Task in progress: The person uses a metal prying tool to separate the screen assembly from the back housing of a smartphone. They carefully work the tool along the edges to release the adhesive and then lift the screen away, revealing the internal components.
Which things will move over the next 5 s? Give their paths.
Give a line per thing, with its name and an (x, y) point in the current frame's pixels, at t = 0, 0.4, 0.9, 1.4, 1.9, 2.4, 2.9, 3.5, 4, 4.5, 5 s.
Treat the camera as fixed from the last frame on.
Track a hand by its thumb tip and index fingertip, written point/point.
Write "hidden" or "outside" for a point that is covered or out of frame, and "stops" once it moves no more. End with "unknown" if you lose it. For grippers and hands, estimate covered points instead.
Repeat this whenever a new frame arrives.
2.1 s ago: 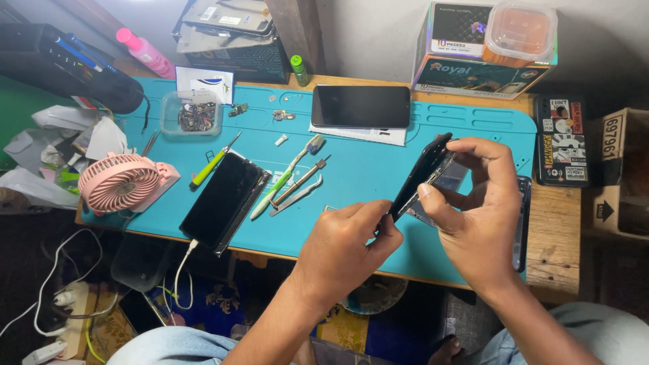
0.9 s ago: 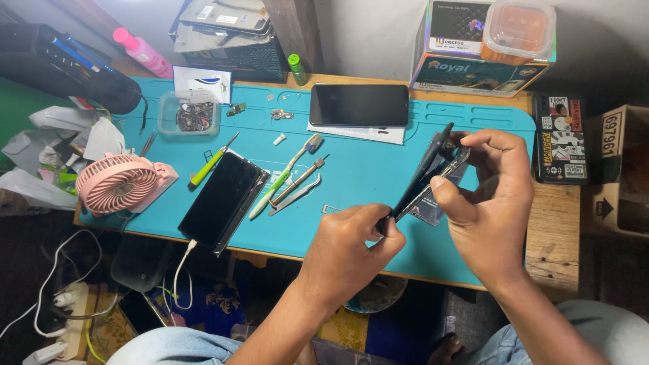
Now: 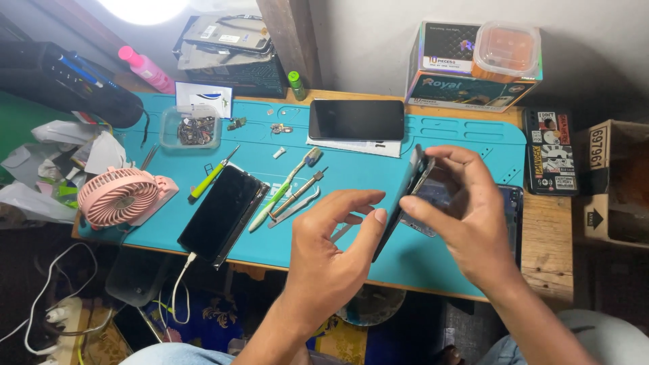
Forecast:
black Vivo smartphone: (404, 198) (387, 204) (392, 192) (402, 191) (401, 193) (410, 187) (411, 184) (574, 136) outside outside (648, 171)
phone screen panel with reflective back: (431, 201) (431, 201) (431, 201) (431, 201) (431, 201) (431, 201) (431, 201) (431, 201) (431, 201) (446, 196) (409, 218)
left hand: (381, 213)/(387, 198) (377, 214)/(378, 199) (390, 219)/(388, 215) (387, 219)/(388, 217) (368, 209)/(371, 218) (391, 220)/(386, 208) (395, 212)/(383, 203) (369, 208)/(374, 234) (424, 190)/(406, 217) (424, 219)/(386, 194) (384, 171)/(384, 166)
right hand: (406, 201)/(429, 156) (384, 224)/(396, 177) (391, 224)/(405, 176) (388, 219)/(415, 181) (386, 214)/(412, 176) (392, 216)/(408, 189) (393, 210)/(413, 178) (618, 124)/outside outside outside outside

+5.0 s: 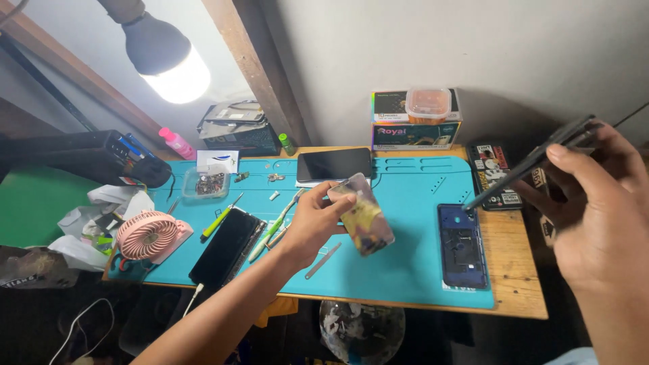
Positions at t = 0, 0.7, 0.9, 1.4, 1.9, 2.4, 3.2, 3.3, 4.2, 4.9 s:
black Vivo smartphone: (529, 164) (453, 276) (475, 280) (447, 283) (475, 274) (487, 264) (502, 273) (504, 272) (494, 271) (515, 277)
phone screen panel with reflective back: (361, 214) (353, 241) (372, 245) (399, 282) (426, 260) (437, 251) (449, 257) (451, 257) (443, 257) (475, 262)
left hand: (353, 195)/(356, 193) (344, 216)/(350, 215) (360, 218)/(364, 219) (384, 245)/(387, 230) (374, 332)/(384, 338) outside outside outside outside outside
right hand: (554, 150)/(591, 132) (460, 253)/(471, 221) (477, 233)/(451, 238) (414, 269)/(422, 254) (440, 249)/(454, 235) (447, 241)/(472, 233) (460, 249)/(479, 237) (461, 250)/(475, 239) (453, 248)/(478, 236) (483, 256)/(489, 256)

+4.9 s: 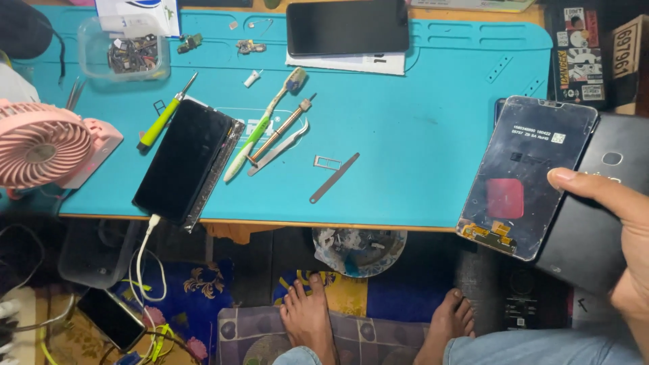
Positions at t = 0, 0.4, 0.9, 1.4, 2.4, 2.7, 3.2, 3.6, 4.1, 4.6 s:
black Vivo smartphone: (598, 203) (596, 210) (593, 199) (576, 215) (512, 226) (517, 228) (514, 230) (508, 217) (495, 214) (494, 209)
phone screen panel with reflective back: (526, 178) (529, 180) (523, 173) (495, 192) (444, 221) (452, 225) (457, 231) (453, 230) (451, 232) (445, 219)
left hand: (315, 275)/(296, 282) (317, 277)/(298, 284) (314, 278)/(298, 283) (316, 282)/(298, 283) (442, 166)/(448, 155) (446, 166)/(449, 160) (440, 176)/(438, 173) (436, 172)/(439, 163) (427, 178)/(423, 176) (424, 167)/(421, 163)
right hand: (555, 174)/(558, 174) (554, 172)/(559, 180) (551, 170)/(556, 168) (523, 187)/(541, 161) (463, 212)/(463, 175) (468, 217)/(465, 168) (470, 223)/(461, 174) (464, 218)/(456, 166) (458, 220)/(447, 164) (455, 205)/(450, 158)

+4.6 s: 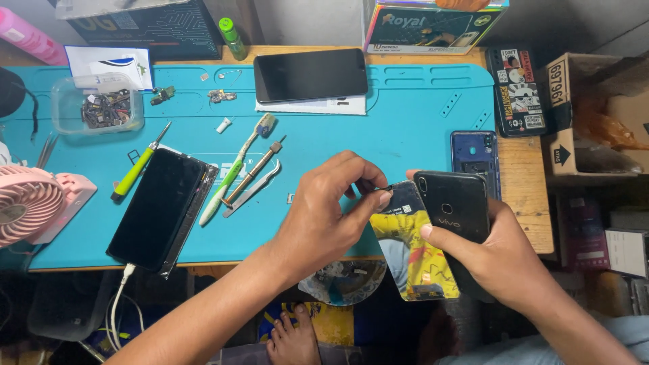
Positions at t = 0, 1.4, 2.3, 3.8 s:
black Vivo smartphone: (456, 228) (462, 221) (467, 224) (473, 234)
phone screen panel with reflective back: (412, 240) (420, 238) (418, 243) (432, 259)
left hand: (388, 194)/(385, 191) (392, 190)/(388, 190) (386, 192)/(387, 191) (394, 205)/(390, 206)
right hand: (421, 226)/(415, 182) (429, 227)/(420, 178) (428, 226)/(419, 180) (439, 243)/(426, 189)

